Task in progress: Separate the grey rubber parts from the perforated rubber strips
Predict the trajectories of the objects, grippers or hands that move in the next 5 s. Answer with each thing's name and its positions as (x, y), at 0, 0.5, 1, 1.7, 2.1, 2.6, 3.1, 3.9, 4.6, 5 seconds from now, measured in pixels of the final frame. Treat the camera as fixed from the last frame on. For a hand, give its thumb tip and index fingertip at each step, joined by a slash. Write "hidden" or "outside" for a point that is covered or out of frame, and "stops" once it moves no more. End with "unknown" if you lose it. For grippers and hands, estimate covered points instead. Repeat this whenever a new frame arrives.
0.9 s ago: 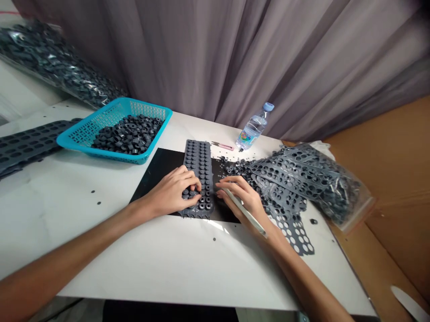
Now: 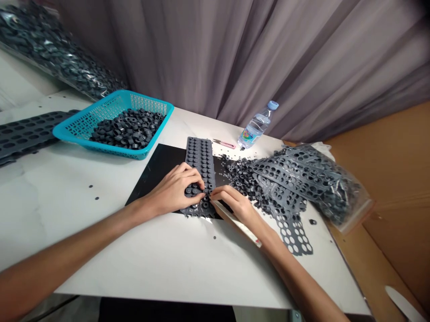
white pen-shaped craft knife: (236, 224) (231, 229) (224, 227) (234, 228) (229, 227) (235, 212) (236, 227) (246, 200) (238, 223) (230, 229)
right hand: (218, 201)/(212, 204) (214, 203)/(208, 203) (213, 199)/(207, 201) (215, 205)/(209, 202) (214, 203)/(206, 194) (224, 189)/(218, 174) (215, 205)/(210, 202) (238, 179)/(237, 169) (212, 204)/(210, 200) (210, 202)/(204, 191)

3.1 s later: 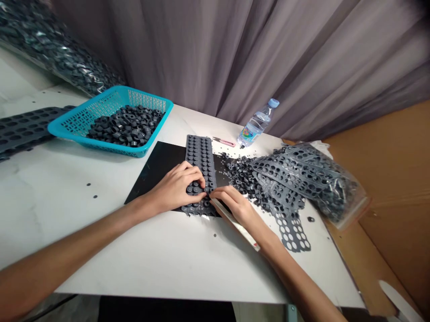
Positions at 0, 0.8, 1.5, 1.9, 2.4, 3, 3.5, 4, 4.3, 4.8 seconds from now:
grey rubber strip with round studs: (200, 173) (201, 172) (201, 178) (201, 178) (201, 182) stops
white pen-shaped craft knife: (236, 224) (246, 199) (238, 220) (230, 227) (253, 204) (236, 220) (237, 210) (246, 218) (243, 223) (246, 222)
right hand: (215, 203)/(210, 200) (238, 178)/(236, 167) (212, 202)/(210, 198) (210, 200)/(203, 189) (235, 183)/(234, 174) (213, 199)/(209, 194) (231, 184)/(227, 172) (219, 202)/(217, 200) (219, 199)/(213, 192) (220, 203)/(218, 201)

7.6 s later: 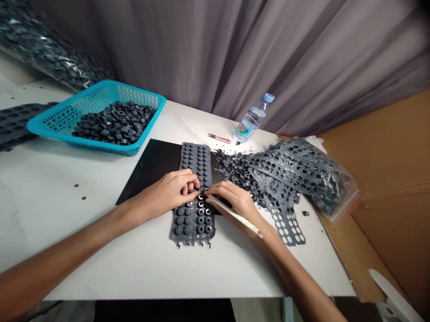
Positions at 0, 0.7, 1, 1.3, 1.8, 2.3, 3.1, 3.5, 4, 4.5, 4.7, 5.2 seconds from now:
grey rubber strip with round studs: (195, 191) (195, 190) (195, 194) (195, 194) (195, 194) (195, 195) (195, 195) (195, 195) (195, 196) (195, 196) stops
white pen-shaped craft knife: (235, 216) (230, 211) (237, 211) (233, 215) (220, 224) (241, 211) (236, 218) (239, 217) (239, 218) (234, 222) (229, 225) (241, 209)
right hand: (208, 202)/(206, 197) (221, 183)/(220, 173) (216, 191)/(214, 184) (208, 199)/(206, 195) (206, 192)/(202, 184) (216, 195)/(215, 192) (213, 194)/(211, 187) (213, 198)/(212, 195) (213, 199)/(214, 197) (211, 197)/(209, 189) (211, 195)/(208, 187) (219, 190)/(218, 183)

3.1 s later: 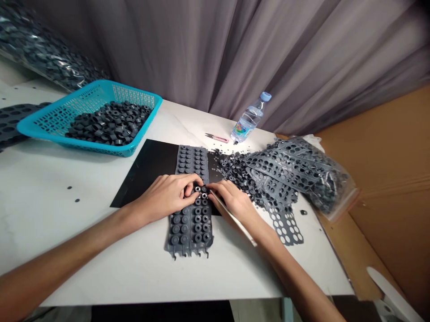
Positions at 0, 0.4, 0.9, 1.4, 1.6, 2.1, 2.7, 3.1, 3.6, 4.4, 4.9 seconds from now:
grey rubber strip with round studs: (192, 196) (192, 196) (192, 196) (192, 197) (192, 197) (192, 200) (191, 201) (191, 201) (191, 205) stops
white pen-shaped craft knife: (234, 218) (236, 217) (237, 219) (232, 223) (227, 225) (239, 210) (231, 219) (233, 199) (232, 214) (222, 214) (229, 212)
right hand: (211, 195)/(208, 187) (210, 199)/(209, 195) (210, 200)/(211, 197) (208, 197)/(206, 190) (209, 195)/(206, 188) (216, 190)/(216, 183) (207, 195)/(205, 188) (229, 178)/(228, 170) (206, 198)/(204, 195) (213, 183)/(212, 174) (204, 197)/(205, 193)

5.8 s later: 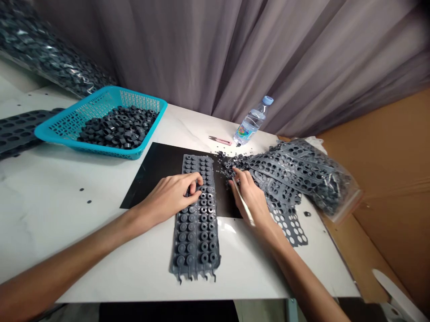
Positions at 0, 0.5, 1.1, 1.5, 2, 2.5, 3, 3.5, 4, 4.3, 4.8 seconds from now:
white pen-shaped craft knife: (243, 201) (243, 214) (233, 219) (240, 207) (237, 211) (236, 200) (234, 209) (226, 217) (234, 205) (230, 206) (222, 212)
right hand: (230, 181)/(231, 170) (216, 200)/(215, 197) (218, 191)/(215, 181) (220, 190)/(219, 183) (215, 194)/(214, 189) (230, 179)/(229, 171) (209, 196)/(209, 192) (208, 188)/(205, 181) (212, 189)/(212, 186) (207, 193)/(208, 191) (210, 184)/(207, 177)

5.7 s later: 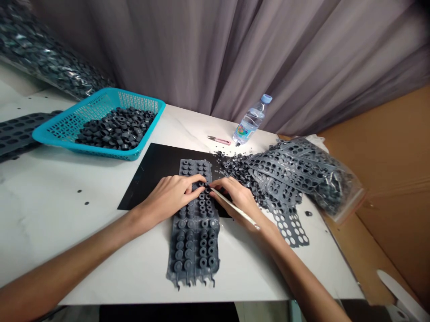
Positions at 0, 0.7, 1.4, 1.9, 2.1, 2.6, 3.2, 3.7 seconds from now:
white pen-shaped craft knife: (235, 207) (233, 198) (228, 206) (237, 195) (229, 202) (225, 204) (233, 192) (228, 194)
left hand: (202, 188)/(204, 183) (201, 184)/(204, 177) (202, 185)/(204, 177) (200, 182)/(202, 179) (198, 184)/(198, 182) (198, 183)/(199, 181) (199, 181)/(199, 177) (198, 179)/(200, 176)
right hand: (212, 193)/(211, 187) (215, 184)/(214, 178) (208, 185)/(205, 179) (221, 176)/(220, 164) (207, 187)/(207, 184) (203, 188)/(202, 180) (218, 175)/(217, 164) (205, 184)/(205, 180)

